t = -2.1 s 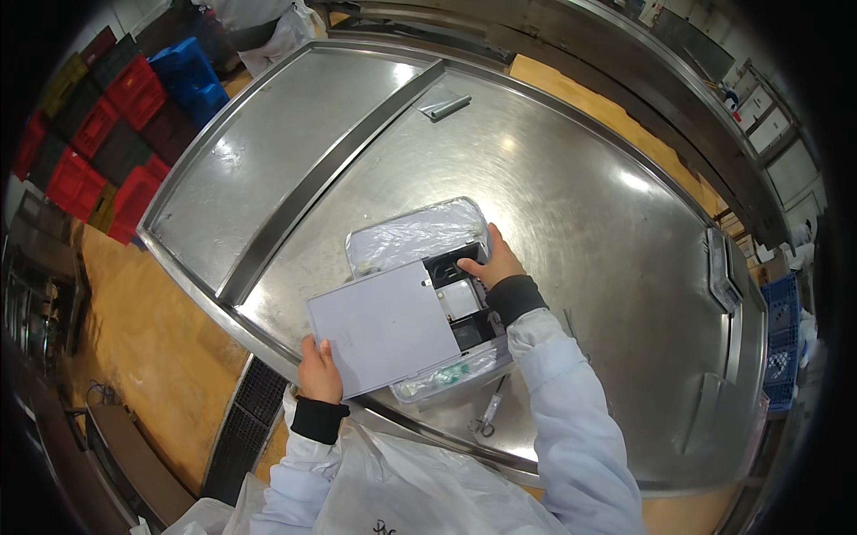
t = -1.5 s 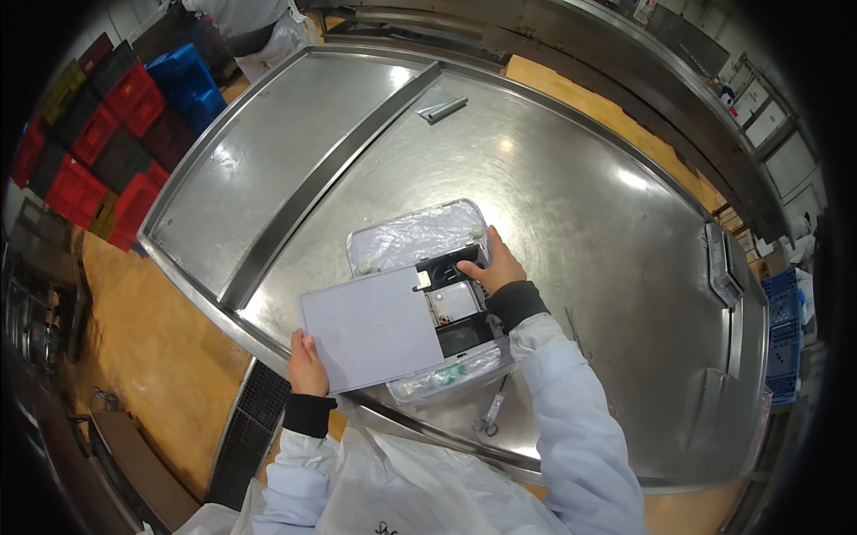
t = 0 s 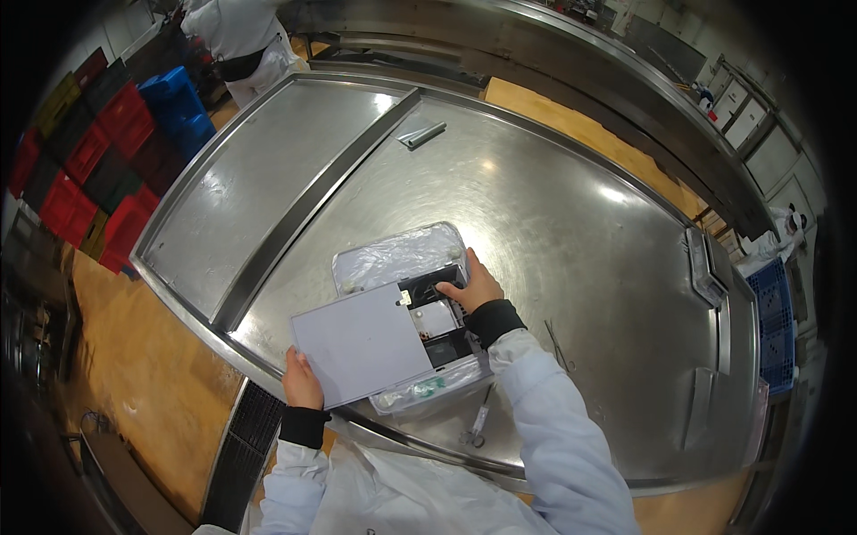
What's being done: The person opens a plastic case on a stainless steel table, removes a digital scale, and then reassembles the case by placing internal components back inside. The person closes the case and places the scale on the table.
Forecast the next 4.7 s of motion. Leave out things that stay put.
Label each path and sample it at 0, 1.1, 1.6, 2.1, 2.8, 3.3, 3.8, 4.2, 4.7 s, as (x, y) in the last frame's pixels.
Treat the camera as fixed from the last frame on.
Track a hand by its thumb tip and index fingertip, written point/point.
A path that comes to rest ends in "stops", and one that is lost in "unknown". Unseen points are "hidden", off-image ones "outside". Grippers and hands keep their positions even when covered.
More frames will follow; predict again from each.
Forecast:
gray plastic cover panel: (363, 344) (383, 339) (414, 330) stops
left hand: (301, 354)/(294, 348) (324, 352)/(314, 339) (390, 351)/(362, 314) (356, 355)/(344, 330) (385, 430)/(411, 418) (341, 323)/(336, 313) (376, 292)/(375, 283) (379, 283)/(375, 281) (377, 284)/(373, 281)
right hand: (440, 287)/(473, 248) (437, 289)/(466, 249) (444, 296)/(469, 254) (448, 298)/(464, 255) (478, 412)/(475, 396) (455, 256)/(444, 256) (395, 334)/(389, 313) (390, 334)/(386, 307) (388, 306)/(386, 284)

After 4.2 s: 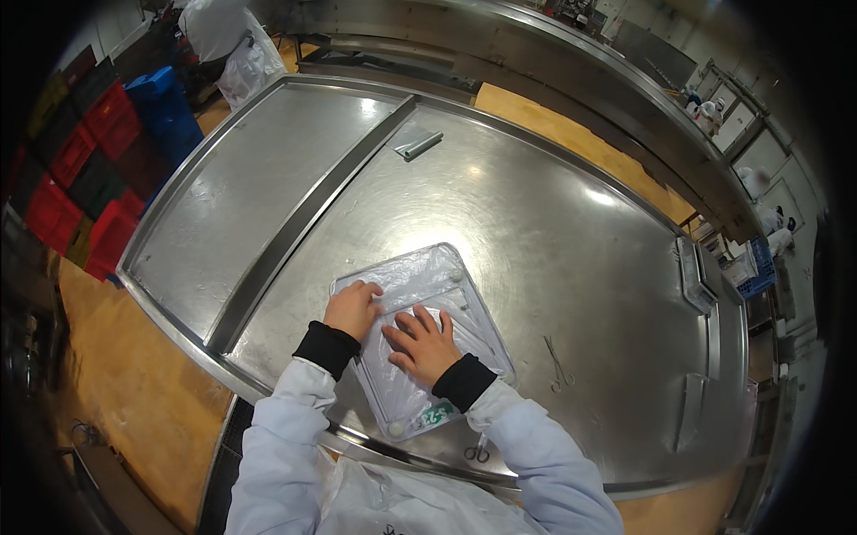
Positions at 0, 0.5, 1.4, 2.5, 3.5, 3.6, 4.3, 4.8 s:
digital scale: (422, 338) (419, 338) (419, 342) (427, 337) (338, 309) (336, 308) (339, 302) (342, 312)
left hand: (381, 304)/(377, 302) (379, 306)/(375, 303) (351, 320)/(354, 317) (351, 368)/(351, 339) (270, 344)/(281, 351) (268, 343)/(275, 352) (270, 335)/(272, 327) (277, 353)/(279, 349)
right hand: (395, 357)/(389, 329) (391, 328)/(388, 305) (449, 257)/(444, 276) (523, 335)/(494, 332) (370, 376)/(394, 339) (361, 375)/(386, 340) (362, 367)/(390, 347) (376, 371)/(408, 342)

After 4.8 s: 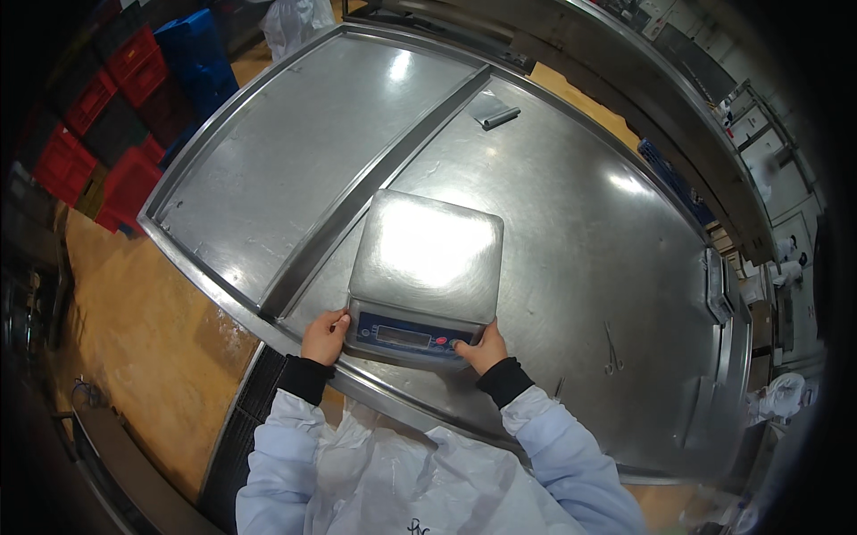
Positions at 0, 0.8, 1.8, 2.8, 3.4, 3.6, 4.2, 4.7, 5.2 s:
digital scale: (423, 277) (405, 271) (463, 306) (493, 313) (556, 283) (582, 284) (513, 335) (506, 332) (500, 335)
left hand: (345, 317)/(344, 313) (341, 232)/(332, 225) (405, 275)/(387, 260) (440, 305)/(420, 270) (502, 326)/(474, 302) (499, 297)/(505, 295) (413, 338)/(426, 334) (456, 335)/(413, 307) (450, 328)/(387, 298)
right hand: (454, 343)/(483, 315) (435, 336)/(469, 302) (487, 369)/(514, 338) (546, 339)/(552, 314) (559, 262)/(568, 236) (562, 300)/(564, 281) (480, 444)/(467, 430) (547, 280)/(546, 274) (543, 177)/(547, 155)

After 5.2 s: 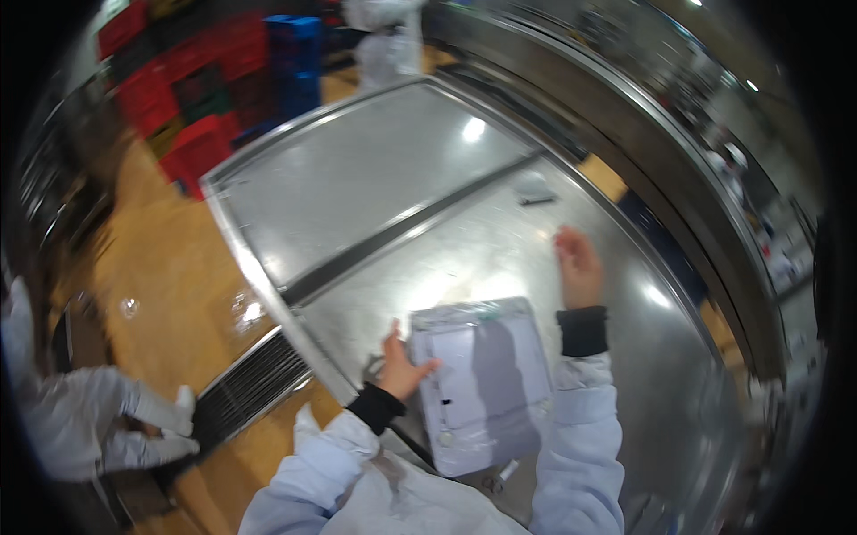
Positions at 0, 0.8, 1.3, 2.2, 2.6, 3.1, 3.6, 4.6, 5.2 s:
gray plastic cover panel: (485, 368) (482, 372) (483, 371) (483, 375) (483, 372) (483, 372) (479, 369) (505, 358) (599, 398)
left hand: (440, 365)/(395, 324) (417, 343)/(401, 313) (415, 343)/(401, 312) unknown
right hand: (555, 254)/(563, 236) (542, 356)/(543, 347) (542, 347)/(540, 338) (535, 372)/(537, 365) (555, 393)/(553, 388) (553, 397)/(553, 396) (540, 362)/(542, 363) (561, 335)/(564, 338) (626, 414)/(625, 416)

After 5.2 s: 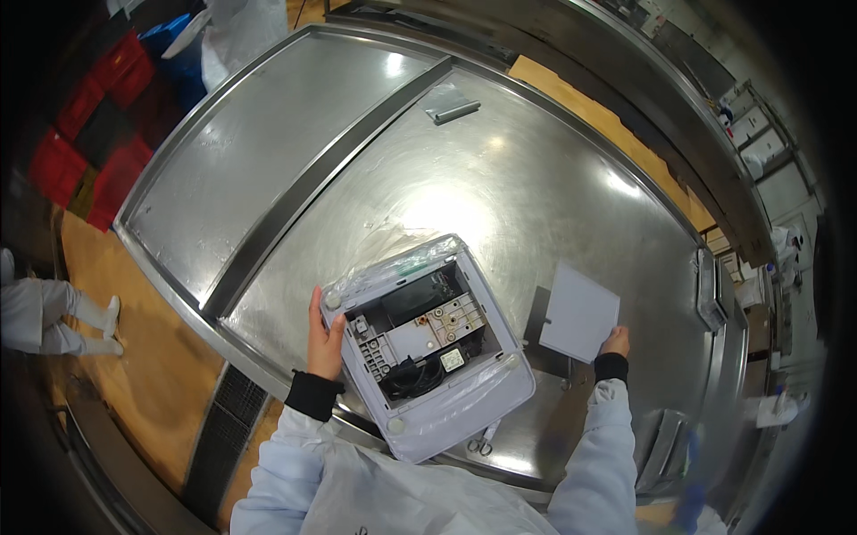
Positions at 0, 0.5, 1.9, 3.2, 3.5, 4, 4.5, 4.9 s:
digital scale: (427, 346) (411, 348) (412, 358) (415, 348) stops
gray plastic cover panel: (580, 314) (557, 327) stops
left hand: (342, 316)/(317, 287) (352, 331)/(305, 290) (362, 340)/(356, 322) (365, 339)/(357, 330) (380, 341)/(372, 328) (390, 340)/(376, 336) (386, 330)/(374, 319) (395, 308)/(371, 299)
right hand: (616, 326)/(615, 328) (570, 314)/(577, 300) (472, 290)/(455, 283) (444, 297)/(453, 296) (440, 299)/(444, 297) (424, 285)/(439, 288) (457, 289)/(465, 283) (469, 288)/(478, 270)

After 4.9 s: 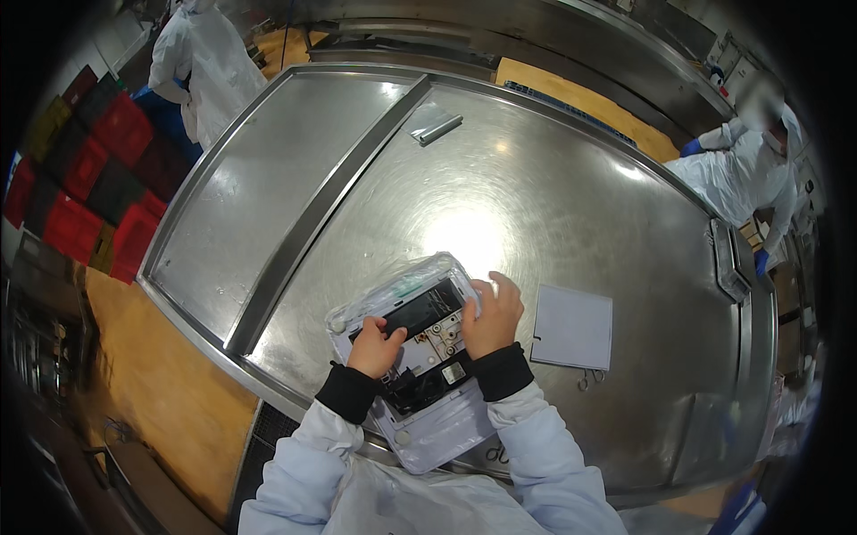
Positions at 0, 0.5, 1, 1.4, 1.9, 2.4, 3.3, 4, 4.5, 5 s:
left hand: (403, 329)/(382, 323) (392, 317)/(392, 326) (403, 324)/(399, 318) (396, 306)/(407, 310) (391, 285)/(407, 303) (407, 286)/(413, 289) (417, 327)/(397, 294) (414, 335)/(392, 304) (415, 341)/(393, 308) (423, 337)/(400, 305)
right hand: (471, 303)/(477, 285) (446, 305)/(447, 300) (447, 305)/(457, 297) (444, 309)/(450, 298) (439, 306)/(448, 299) (435, 307)/(448, 299) (416, 326)/(427, 298) (470, 304)/(463, 287) (435, 292)/(452, 288) (444, 284)/(454, 272)

